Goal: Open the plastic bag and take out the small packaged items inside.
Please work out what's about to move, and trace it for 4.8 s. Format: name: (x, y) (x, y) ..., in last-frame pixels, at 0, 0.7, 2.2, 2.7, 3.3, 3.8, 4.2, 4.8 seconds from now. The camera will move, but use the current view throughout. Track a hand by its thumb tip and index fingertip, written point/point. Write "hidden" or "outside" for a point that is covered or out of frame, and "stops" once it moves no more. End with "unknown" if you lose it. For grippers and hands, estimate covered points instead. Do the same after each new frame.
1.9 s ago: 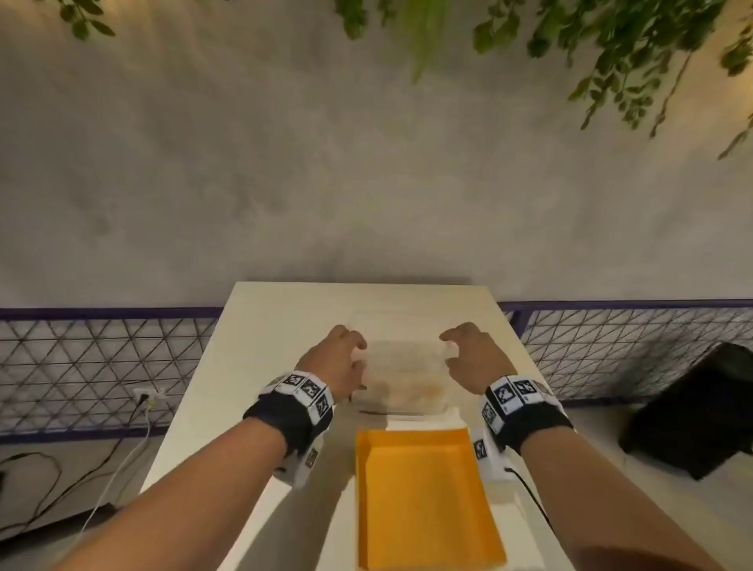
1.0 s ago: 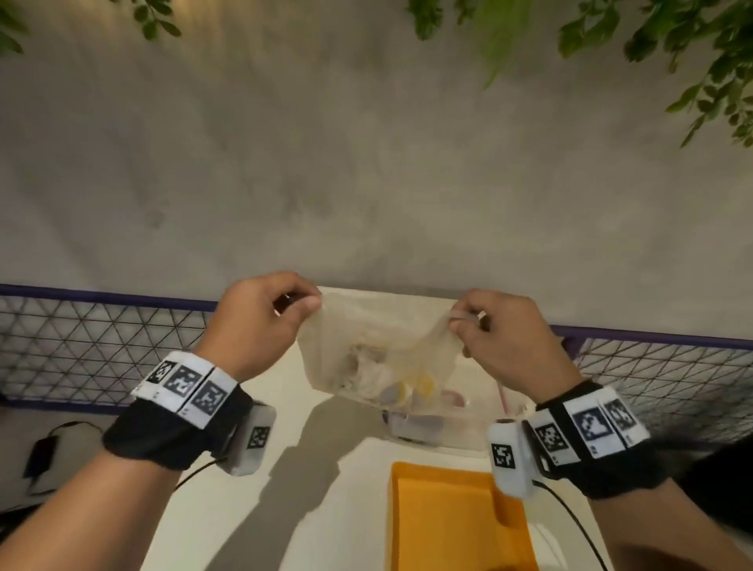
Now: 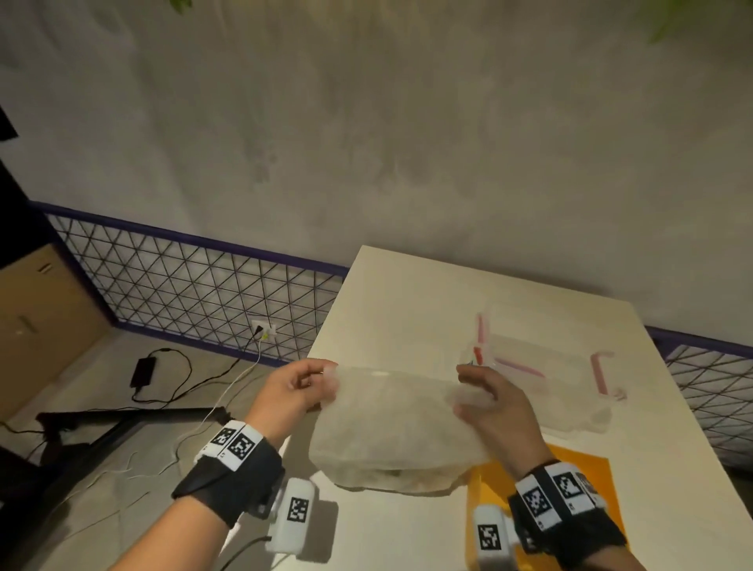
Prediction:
translucent plastic bag: (395, 429) (355, 438) (392, 435) (399, 432) (399, 450) (400, 450) (390, 461) (388, 479)
left hand: (334, 388)/(336, 372) (311, 357)/(313, 356) (317, 390)/(319, 387) (335, 382)/(361, 376) (353, 410)/(370, 409) (367, 417)/(377, 435) (357, 407)/(378, 426) (376, 448)/(378, 448)
right hand: (455, 408)/(455, 372) (316, 361)/(318, 347) (464, 390)/(464, 388) (475, 414)/(483, 422) (445, 413)/(443, 412) (441, 411)/(445, 415) (423, 429)/(423, 449) (403, 426)/(406, 468)

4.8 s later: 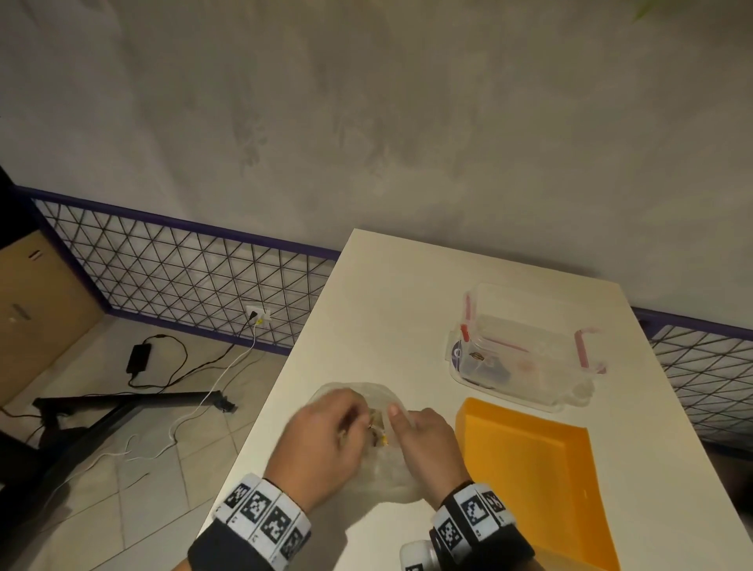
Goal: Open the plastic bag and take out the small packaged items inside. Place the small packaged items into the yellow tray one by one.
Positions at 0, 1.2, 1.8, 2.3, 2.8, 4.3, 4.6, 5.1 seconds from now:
translucent plastic bag: (374, 447) (350, 401) (361, 396) (358, 400) (362, 398) (401, 435) stops
bunch of tea bags: hidden hidden hidden hidden hidden (396, 366) (392, 380) (393, 397)
left hand: (363, 417)/(364, 417) (378, 420)/(374, 410) (383, 430)/(376, 417) (391, 420)/(382, 416) (389, 420)/(382, 418) (386, 350)/(398, 330) (384, 347)/(407, 353) (391, 365)/(405, 364)
right hand: (389, 398)/(393, 439) (392, 413)/(381, 393) (391, 414)/(383, 396) (398, 416)/(388, 398) (406, 406)/(395, 396) (405, 376)/(408, 346) (398, 385)/(403, 356) (422, 371)/(426, 354)

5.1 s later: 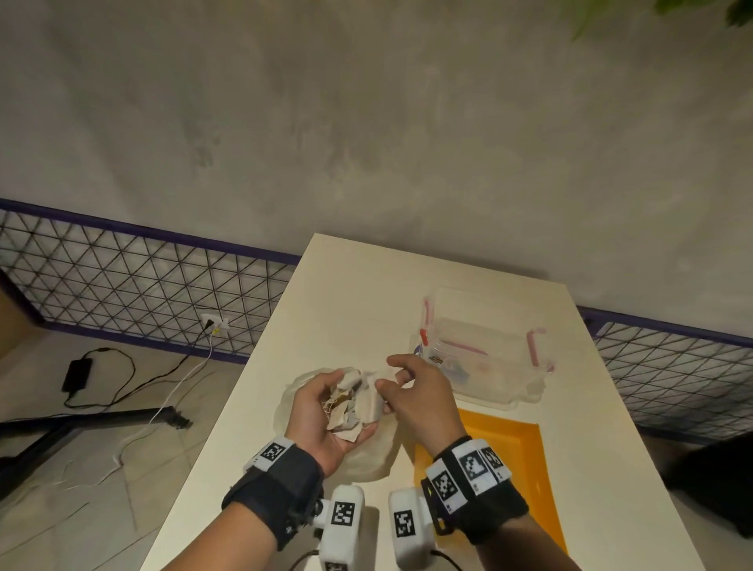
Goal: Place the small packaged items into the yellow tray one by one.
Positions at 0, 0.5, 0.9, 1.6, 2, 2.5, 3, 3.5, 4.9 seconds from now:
bunch of tea bags: (352, 405) (358, 405) (366, 407) (371, 409) (355, 400) (336, 378) (328, 381) (367, 424) (414, 454)
white tea bag with yellow tag: hidden (393, 376) (400, 379) (406, 346) (417, 325) (433, 338) (453, 335) (449, 371) (468, 375)
left hand: (349, 373)/(364, 372) (361, 372)/(371, 378) (379, 379)/(387, 380) (389, 395)/(393, 375) (370, 381)/(389, 369) (336, 357)/(362, 349) (320, 355)/(349, 354) (379, 408)/(393, 377) (426, 446)/(457, 428)
right hand: (381, 378)/(385, 360) (397, 375)/(395, 367) (401, 365)/(397, 363) (413, 333)/(410, 334) (421, 311)/(419, 310) (440, 330)/(438, 326) (455, 323)/(455, 318) (452, 350)/(442, 346) (462, 354)/(453, 346)

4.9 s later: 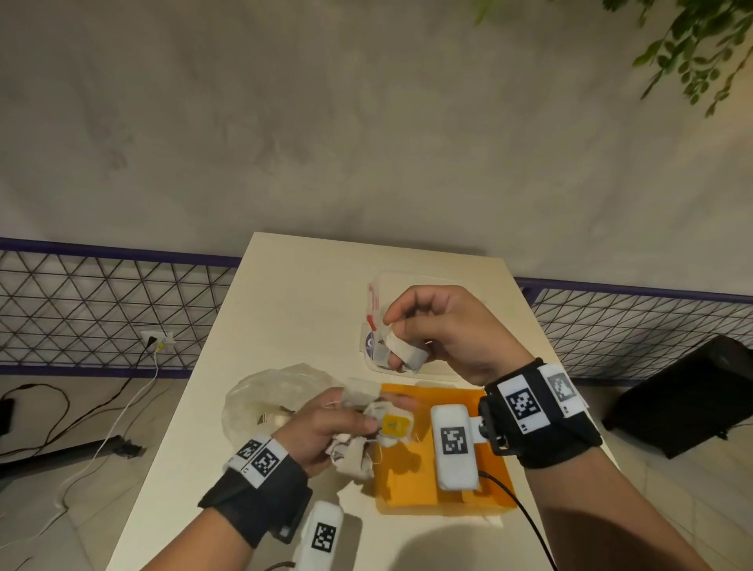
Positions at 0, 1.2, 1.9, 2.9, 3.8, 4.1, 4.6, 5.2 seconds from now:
bunch of tea bags: (365, 433) (349, 445) (333, 450) (329, 478) (322, 484) (322, 483) (339, 445) (344, 441)
white tea bag with yellow tag: (405, 350) hidden (413, 418) (392, 406) (390, 403) (389, 403) hidden hidden
white tea bag with yellow tag: hidden hidden hidden hidden hidden hidden (365, 427) (374, 399)
left hand: (375, 424)/(403, 403) (362, 434)/(375, 426) (353, 441)/(356, 431) (344, 473)/(355, 456) (334, 474)/(353, 453) (333, 472)/(352, 459) (356, 430)/(361, 424) (357, 415)/(368, 407)
right hand: (398, 331)/(388, 324) (385, 413)/(377, 409) (430, 400)/(416, 405) (399, 389)/(399, 395) (395, 384)/(394, 381) (393, 390)/(393, 383) (379, 383)/(380, 388) (383, 397)/(389, 397)

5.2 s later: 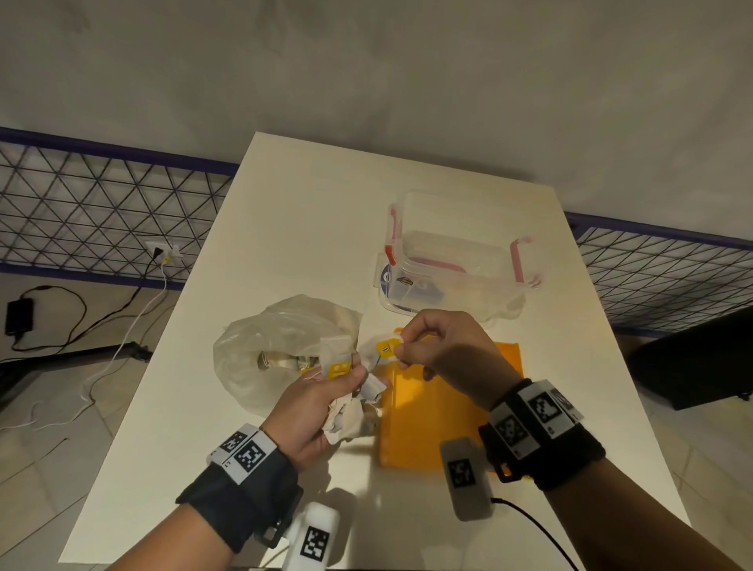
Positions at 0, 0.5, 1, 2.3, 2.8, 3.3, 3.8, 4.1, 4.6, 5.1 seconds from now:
bunch of tea bags: (347, 398) (345, 407) (338, 410) (327, 411) (341, 416) (340, 427) (348, 408) (347, 410) (339, 411) (339, 411)
white tea bag with yellow tag: (387, 350) (438, 341) (441, 355) (403, 356) (402, 360) stops
white tea bag with yellow tag: hidden hidden hidden hidden (337, 381) (393, 315) (364, 355) (369, 361) (410, 324) (425, 354)
left hand: (365, 370)/(378, 360) (360, 381)/(374, 368) (353, 387)/(367, 374) (344, 393)/(358, 384) (364, 408)/(374, 402) (356, 397)/(369, 376) (363, 371)/(368, 353) (365, 369)/(365, 363) (349, 376)/(354, 358) (351, 376)/(354, 359)
right hand: (398, 351)/(405, 351) (455, 323)/(443, 330) (453, 341)/(448, 350) (413, 332)/(413, 337) (357, 363)/(317, 347) (389, 323)/(377, 306) (367, 347)/(374, 349) (377, 347)/(379, 348) (423, 307)/(424, 311) (441, 333)/(437, 345)

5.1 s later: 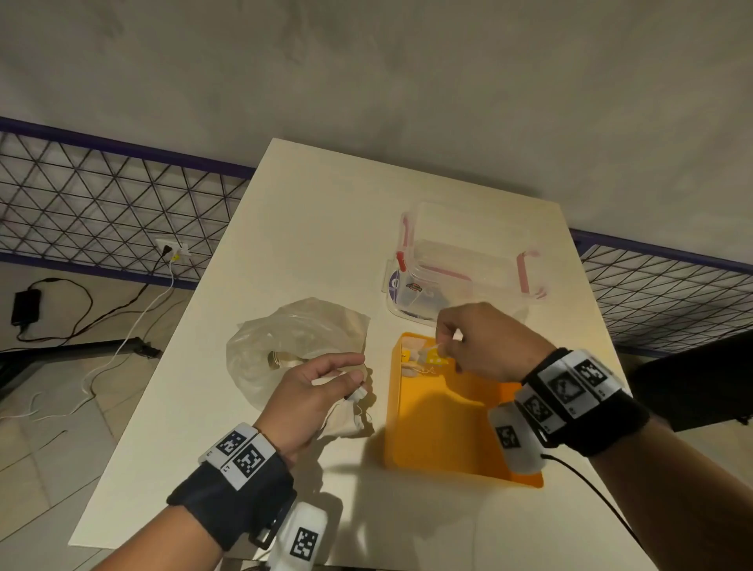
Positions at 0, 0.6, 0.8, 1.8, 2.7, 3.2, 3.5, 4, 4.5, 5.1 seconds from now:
bunch of tea bags: (348, 409) (346, 409) (345, 408) (342, 401) (326, 407) (341, 406) (341, 408) (341, 409) (335, 413) (333, 419)
white tea bag with yellow tag: (434, 357) (412, 396) (411, 377) stops
white tea bag with yellow tag: hidden hidden hidden hidden (374, 357) (362, 356) (394, 344) (420, 347) (408, 401) (409, 387)
left hand: (360, 376)/(364, 359) (358, 378)/(361, 363) (356, 376)/(359, 361) (344, 367)/(360, 361) (339, 367)/(361, 353) (360, 367)/(361, 359) (357, 369)/(356, 354) (352, 373)/(353, 359) (348, 377)/(349, 363) (345, 375)/(350, 367)
right hand: (449, 338)/(445, 349) (417, 378)/(420, 388) (417, 358)/(416, 368) (417, 359)/(429, 370) (384, 357)/(385, 361) (373, 351)/(371, 340) (406, 333)/(406, 337) (438, 341)/(435, 344) (421, 393)/(421, 395) (421, 360)/(425, 364)

